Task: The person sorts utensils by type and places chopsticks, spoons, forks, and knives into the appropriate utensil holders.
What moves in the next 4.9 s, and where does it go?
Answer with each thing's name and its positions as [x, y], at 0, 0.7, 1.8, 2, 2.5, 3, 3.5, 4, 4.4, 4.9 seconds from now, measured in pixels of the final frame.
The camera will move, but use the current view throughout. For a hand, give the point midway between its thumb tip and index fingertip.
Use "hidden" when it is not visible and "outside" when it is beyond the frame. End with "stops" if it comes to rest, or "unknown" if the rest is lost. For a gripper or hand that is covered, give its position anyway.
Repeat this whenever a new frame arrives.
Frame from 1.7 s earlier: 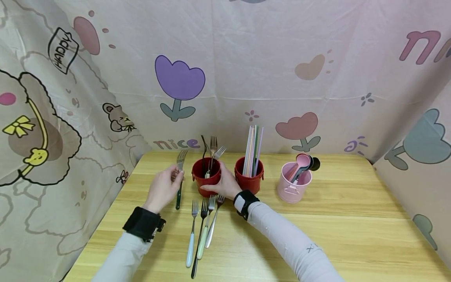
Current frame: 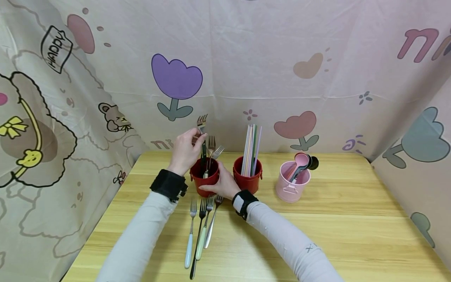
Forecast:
fork with dark green handle: [204, 142] [209, 150] hidden hidden hidden hidden hidden hidden hidden hidden
left hand: [200, 137] [206, 146] [196, 159] [194, 161] [183, 174] [178, 191] [181, 209] [185, 220] [187, 226] [188, 230]

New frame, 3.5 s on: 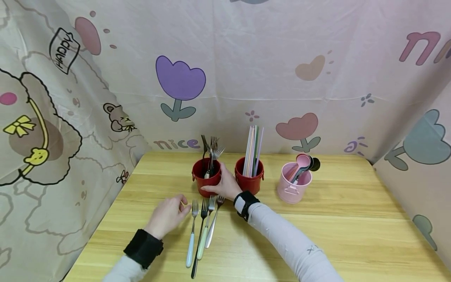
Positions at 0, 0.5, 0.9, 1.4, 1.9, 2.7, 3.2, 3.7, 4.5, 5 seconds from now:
fork with light blue handle: [192, 233] [192, 233] [192, 233] [193, 233] [192, 234] [186, 226] [184, 206] [184, 185] [194, 152] [199, 148]
left hand: [183, 209] [187, 219] [189, 225] [190, 229] [187, 229] [185, 218] [180, 200] [180, 179] [189, 147] [194, 143]

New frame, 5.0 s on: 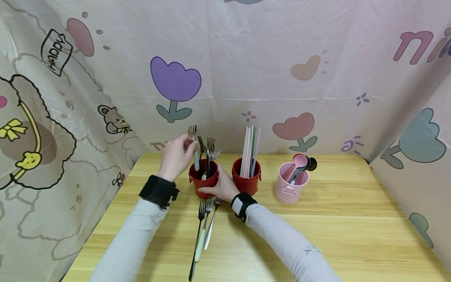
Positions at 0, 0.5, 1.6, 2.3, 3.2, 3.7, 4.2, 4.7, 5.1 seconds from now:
left hand: [190, 144] [195, 147] [188, 160] [185, 167] [181, 190] [188, 216] [192, 225] [195, 227] [193, 230]

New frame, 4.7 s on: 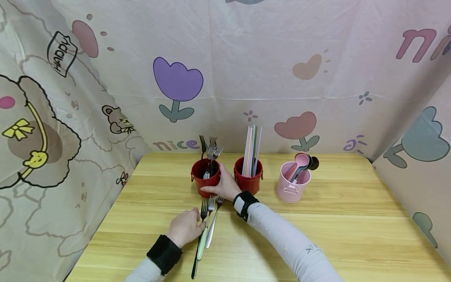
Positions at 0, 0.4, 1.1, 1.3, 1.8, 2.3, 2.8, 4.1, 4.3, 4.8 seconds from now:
long black fork: [199, 238] [198, 239] [193, 241] [192, 241] [187, 229] [184, 209] [182, 184] [197, 145] [198, 149] [202, 158]
left hand: [197, 226] [195, 229] [193, 230] [190, 229] [186, 217] [180, 196] [177, 173] [191, 139] [193, 143] [190, 156]

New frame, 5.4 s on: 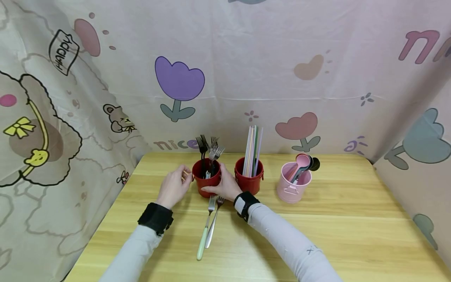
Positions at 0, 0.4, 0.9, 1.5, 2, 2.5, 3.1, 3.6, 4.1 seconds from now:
fork with pale green handle: [206, 228] [206, 228] [206, 228] [206, 228] [205, 228] [197, 232] [186, 232] [182, 217] [184, 192]
left hand: [184, 176] [186, 197] [198, 210] [205, 221] [201, 220] [196, 223] [185, 219] [178, 205] [177, 184]

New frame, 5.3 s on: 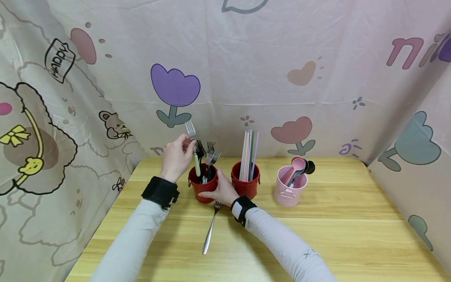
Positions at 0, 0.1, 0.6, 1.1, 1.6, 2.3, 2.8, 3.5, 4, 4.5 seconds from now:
fork with pale green handle: [195, 150] [195, 151] [197, 163] hidden hidden hidden hidden hidden hidden hidden
all-silver metal fork: [211, 227] [211, 227] [211, 227] [211, 227] [211, 227] [211, 227] [211, 227] [209, 228] [201, 230] [202, 231]
left hand: [188, 143] [189, 144] [191, 156] [185, 163] [179, 173] [188, 203] [203, 218] [206, 229] [198, 232] [200, 231]

